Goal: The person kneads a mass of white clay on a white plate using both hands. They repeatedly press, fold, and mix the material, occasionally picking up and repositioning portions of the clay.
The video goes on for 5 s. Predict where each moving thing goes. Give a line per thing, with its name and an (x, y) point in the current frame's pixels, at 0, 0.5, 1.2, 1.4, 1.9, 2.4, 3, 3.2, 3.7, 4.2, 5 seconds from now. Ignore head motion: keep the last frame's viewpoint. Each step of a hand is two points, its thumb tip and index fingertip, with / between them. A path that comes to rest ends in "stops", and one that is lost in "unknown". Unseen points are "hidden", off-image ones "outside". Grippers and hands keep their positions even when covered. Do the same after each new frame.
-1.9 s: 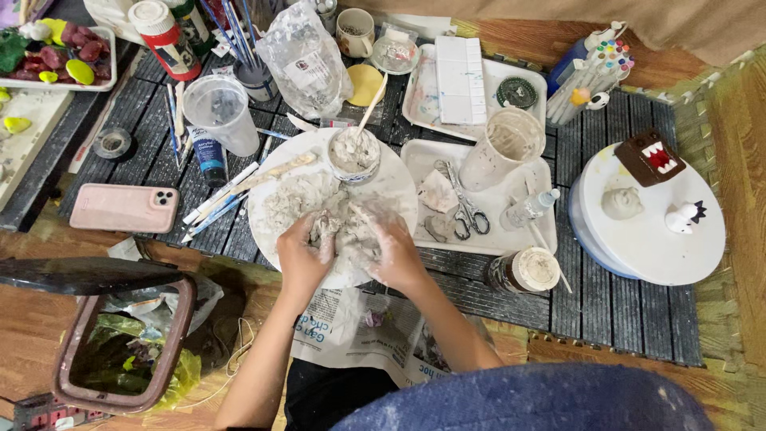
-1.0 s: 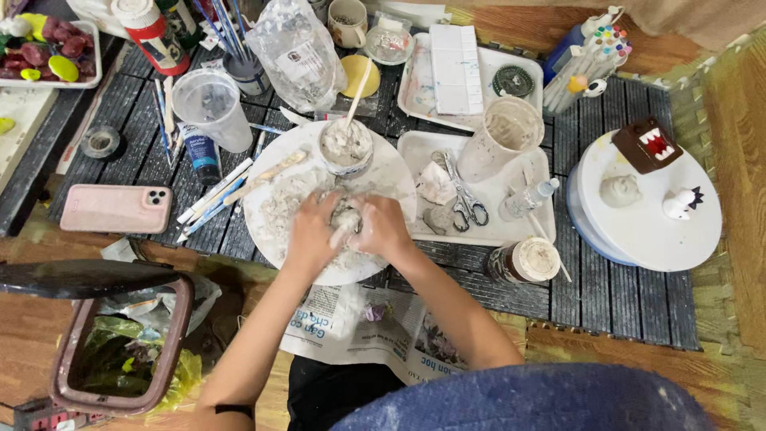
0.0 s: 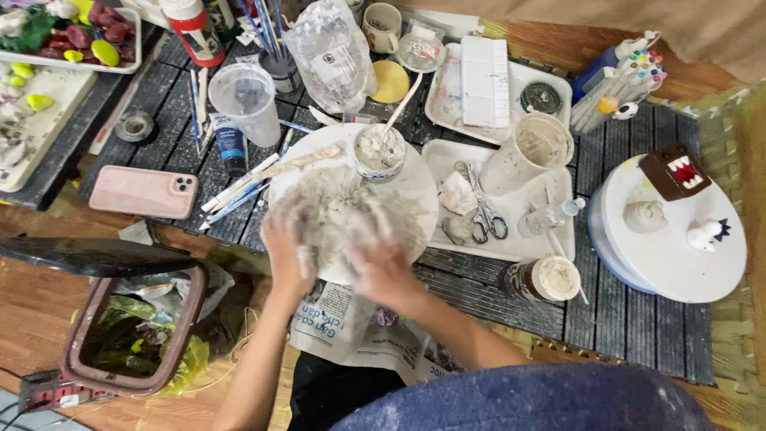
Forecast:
small lump of white clay: (357, 230) (372, 220) (423, 223) (428, 224) (434, 208) (484, 216) (343, 222) (339, 230) (413, 238) (445, 231) (454, 180)
left hand: (306, 236)/(297, 198) (326, 245)/(305, 205) (333, 245)/(310, 206) (335, 241)/(311, 204) (343, 241)/(318, 204) (359, 244)/(333, 204) (372, 234)/(334, 203) (366, 235)/(346, 220) (397, 284)/(401, 230) (347, 268)/(351, 243) (343, 255)/(339, 219)
right hand: (343, 249)/(343, 220) (361, 217)/(359, 201) (408, 233)/(420, 194) (399, 229)/(421, 199) (421, 196)/(431, 202) (549, 212)/(505, 197) (429, 240)/(427, 221) (419, 235)/(410, 214) (396, 259)/(404, 210) (459, 226)/(457, 211) (479, 172)/(478, 151)

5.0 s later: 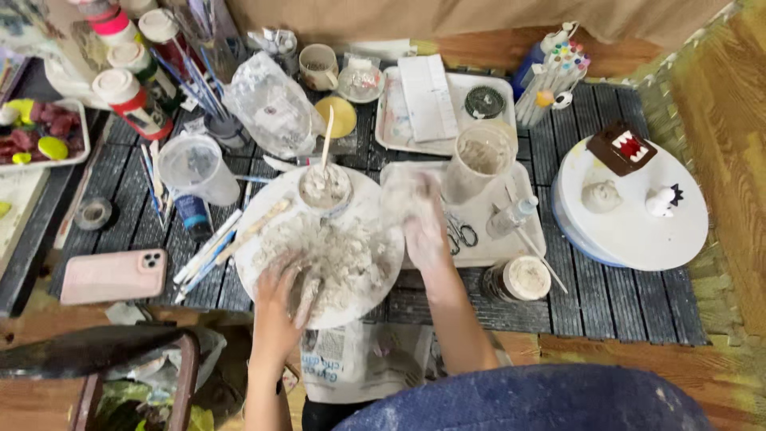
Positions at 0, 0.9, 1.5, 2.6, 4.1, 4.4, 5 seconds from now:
small lump of white clay: (405, 200) (424, 108) stops
large mass of white clay: (326, 254) (326, 254) (271, 266) (294, 263) (323, 261) stops
left hand: (311, 296)/(299, 262) (299, 288)/(280, 251) (231, 302)/(216, 258) (240, 289)/(228, 255) (287, 290)/(275, 264) (293, 285)/(280, 260) (305, 279)/(277, 261)
right hand: (424, 188)/(421, 168) (384, 142)/(402, 113) (281, 294)/(259, 241) (353, 285)/(342, 253) (366, 261)/(389, 210) (336, 258)/(365, 218) (353, 268)/(360, 240)

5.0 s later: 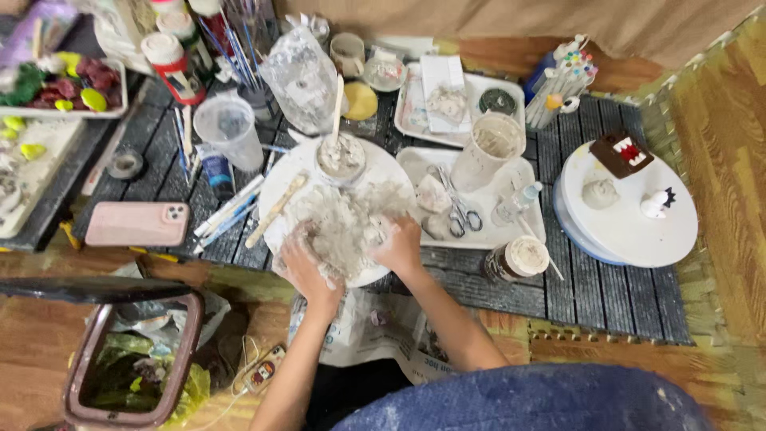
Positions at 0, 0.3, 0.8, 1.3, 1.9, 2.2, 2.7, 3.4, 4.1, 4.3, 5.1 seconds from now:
large mass of white clay: (347, 230) (349, 233) (351, 223) (350, 223) (362, 223) (366, 222) (366, 224) (368, 227) (369, 225) (369, 226) (360, 231)
left hand: (327, 245)/(303, 226) (326, 246)/(311, 226) (320, 202)/(357, 194) (328, 216)/(349, 201) (357, 228)/(346, 199) (359, 232)/(346, 200) (358, 231)/(347, 201) (359, 232)/(347, 200) (360, 243)/(350, 202) (359, 246)/(353, 204) (340, 231)/(353, 206)
right hand: (367, 245)/(376, 220) (388, 235)/(401, 218) (374, 252)/(381, 220) (389, 233)/(393, 221) (373, 245)/(374, 226) (377, 253)/(376, 226) (373, 251)/(378, 227) (377, 252)/(386, 216) (377, 254)/(382, 216) (378, 262)/(382, 213) (401, 257)/(408, 219)

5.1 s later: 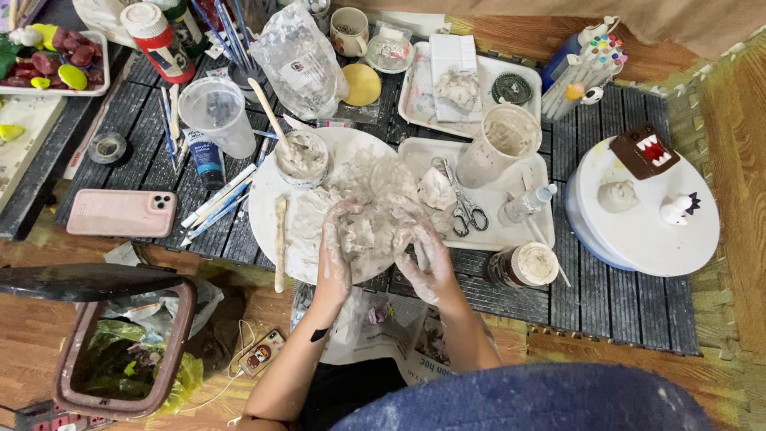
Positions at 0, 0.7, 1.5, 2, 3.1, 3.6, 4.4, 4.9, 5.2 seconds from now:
large mass of white clay: (357, 232) (346, 235) (340, 243) (340, 242) (380, 250) (379, 248) (391, 256) (422, 280) (437, 280)
left hand: (335, 233)/(350, 205) (331, 231)/(341, 208) (317, 232)/(348, 217) (318, 227)/(351, 222) (362, 231)/(390, 230) (359, 234)/(390, 233) (372, 240)/(399, 237) (403, 258)/(419, 259) (423, 305)/(429, 264)
right hand: (400, 260)/(408, 219) (441, 255)/(429, 239) (418, 298)/(422, 279) (414, 297)/(417, 289) (445, 330)/(443, 315) (435, 336)/(425, 313) (430, 301)/(443, 270) (405, 294)/(414, 273) (448, 268)/(445, 263)

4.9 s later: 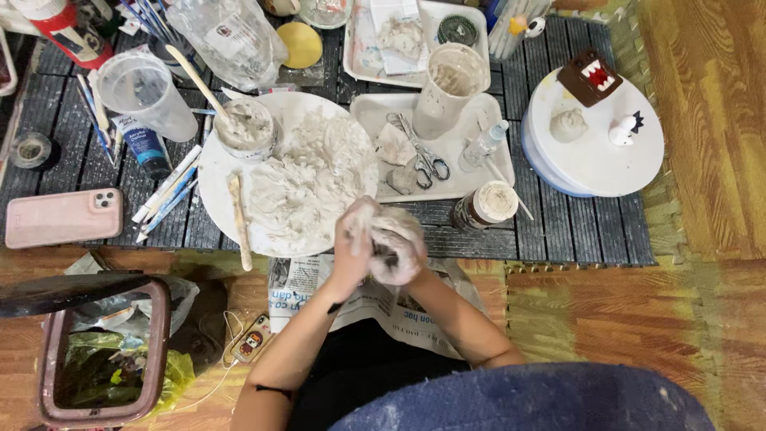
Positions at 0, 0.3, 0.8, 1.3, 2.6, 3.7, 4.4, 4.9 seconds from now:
large mass of white clay: (385, 237) (400, 234) (375, 201) (400, 207) (340, 213) (320, 235) (324, 225) (319, 239)
left hand: (364, 218)/(381, 217) (390, 260)/(390, 220) (372, 231)/(360, 206) (367, 259)/(366, 252) (343, 215)/(325, 201) (314, 239)/(301, 203) (292, 219)/(317, 200) (311, 230)/(308, 215)
right hand: (369, 253)/(375, 231) (409, 220)/(406, 217) (411, 212)/(393, 191) (427, 187)/(400, 191) (365, 218)/(355, 197) (339, 233)/(333, 218) (343, 235)/(333, 209) (321, 261)/(328, 247)

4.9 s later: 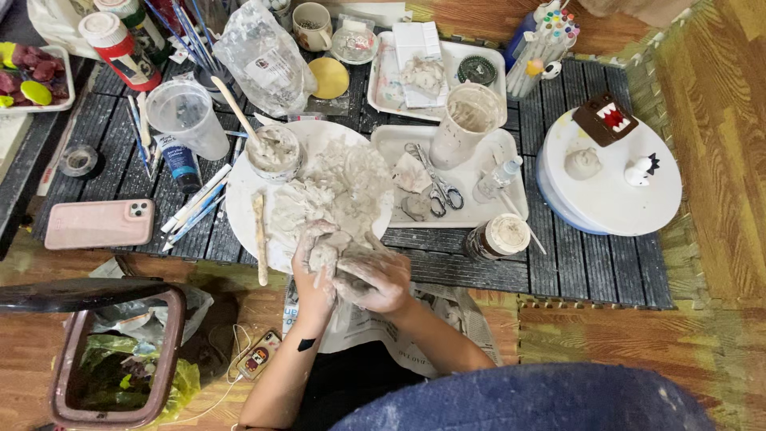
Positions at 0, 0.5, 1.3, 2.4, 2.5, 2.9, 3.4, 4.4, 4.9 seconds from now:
large mass of white clay: (337, 255) (383, 226) (388, 172) (372, 179) (373, 180) (377, 185) (347, 199) (322, 205) (313, 224)
left hand: (331, 246)/(329, 232) (382, 274)/(373, 224) (329, 206)/(322, 174) (330, 228)/(326, 200) (325, 228)/(318, 202) (303, 221)/(300, 198) (343, 213)/(328, 183) (336, 211)/(303, 184) (301, 199)/(299, 198)
right hand: (338, 276)/(346, 263) (407, 213)/(370, 207) (379, 170)/(395, 144) (376, 162)/(376, 152) (377, 162)/(379, 150) (382, 180)/(395, 163) (415, 194)/(378, 170) (368, 247)/(354, 203) (423, 196)/(370, 177)

